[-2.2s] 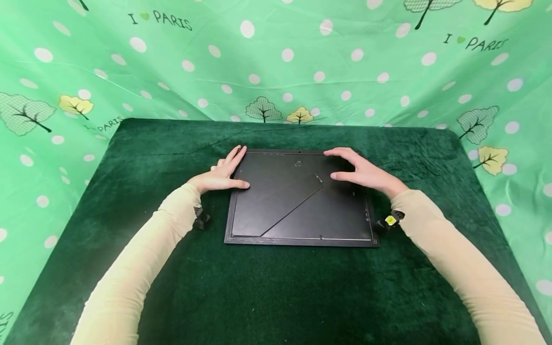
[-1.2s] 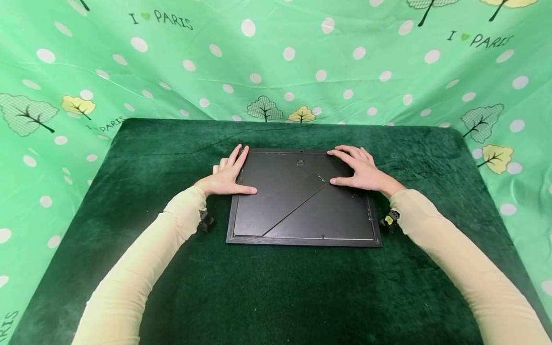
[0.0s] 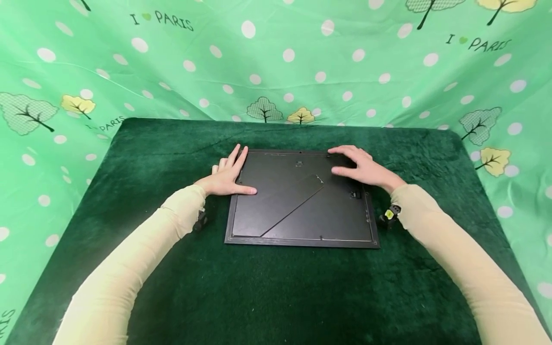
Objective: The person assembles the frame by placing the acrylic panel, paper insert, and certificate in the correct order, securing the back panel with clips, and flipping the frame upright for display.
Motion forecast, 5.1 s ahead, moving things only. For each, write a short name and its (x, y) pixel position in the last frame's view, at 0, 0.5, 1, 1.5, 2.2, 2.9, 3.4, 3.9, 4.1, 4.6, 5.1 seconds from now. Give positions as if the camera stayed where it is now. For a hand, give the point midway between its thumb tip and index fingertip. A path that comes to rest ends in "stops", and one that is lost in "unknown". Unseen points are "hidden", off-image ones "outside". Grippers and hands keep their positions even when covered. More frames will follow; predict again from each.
left hand: (247, 168) (248, 168) (248, 168) (248, 168) (247, 168) (248, 167) (247, 168) (242, 170) (238, 172) (238, 177) (239, 169)
right hand: (329, 159) (328, 152) (326, 148) (326, 147) (327, 140) (326, 140) (325, 140) (327, 143) (337, 144) (359, 164) (364, 163)

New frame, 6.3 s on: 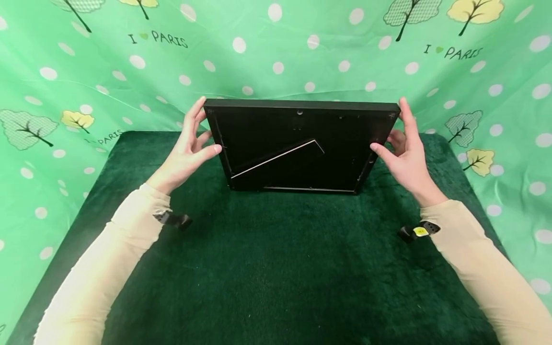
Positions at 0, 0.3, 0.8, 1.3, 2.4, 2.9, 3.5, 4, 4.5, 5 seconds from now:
black picture frame with certificate: (298, 147) (299, 149) (300, 155) (299, 155) (289, 166) (292, 168) (276, 163) (244, 156) (208, 158) (200, 159)
left hand: (207, 120) (200, 116) (197, 122) (194, 125) (250, 190) (258, 198) (252, 196) (217, 194) (181, 194) (171, 200)
right hand: (386, 124) (389, 121) (401, 121) (397, 124) (345, 76) (344, 83) (312, 74) (268, 66) (228, 68) (212, 68)

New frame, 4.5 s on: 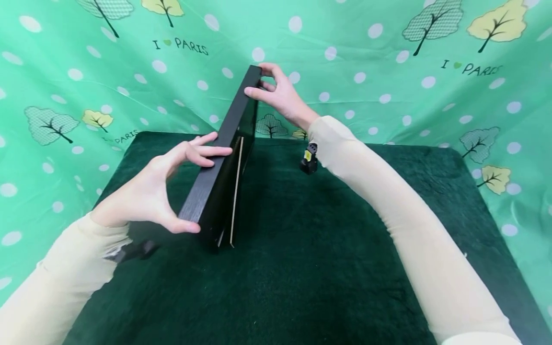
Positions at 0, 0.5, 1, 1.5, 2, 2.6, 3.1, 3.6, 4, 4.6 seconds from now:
black picture frame with certificate: (227, 163) (219, 164) (219, 165) (218, 164) (214, 164) (211, 164) (210, 165) (213, 165) (219, 164) (231, 160)
left hand: (203, 198) (193, 204) (192, 202) (194, 197) (193, 195) (183, 193) (183, 192) (188, 192) (204, 191) (234, 188)
right hand: (249, 75) (233, 76) (236, 77) (252, 141) (242, 177) (229, 200) (236, 203) (261, 197) (280, 187) (297, 174)

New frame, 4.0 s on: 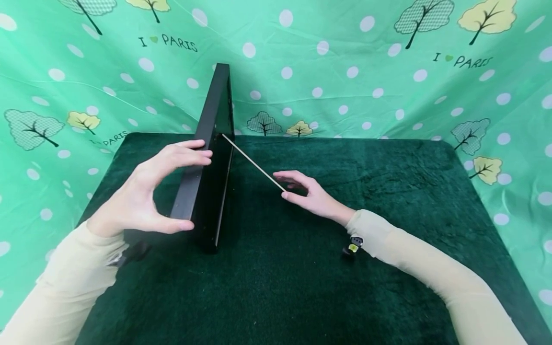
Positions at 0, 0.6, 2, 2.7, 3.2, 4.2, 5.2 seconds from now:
black picture frame with certificate: (211, 165) (224, 160) (247, 161) (247, 161) (246, 162) (266, 184) (293, 195)
left hand: (197, 193) (227, 189) (246, 127) (232, 69) (234, 63) (227, 83) (226, 96)
right hand: (275, 185) (292, 172) (306, 156) (287, 180) (265, 187) (299, 209) (363, 212)

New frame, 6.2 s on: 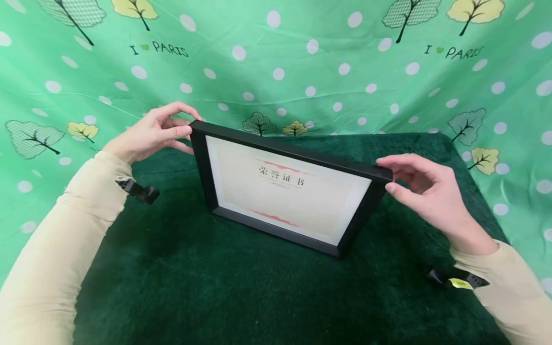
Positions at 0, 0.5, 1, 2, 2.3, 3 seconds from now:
black picture frame with certificate: (284, 190) (294, 187) (298, 187) stops
left hand: (190, 124) (191, 138) (194, 139) (196, 151) (196, 152) unknown
right hand: (386, 173) (396, 144) (397, 138) (402, 141) (402, 141) unknown

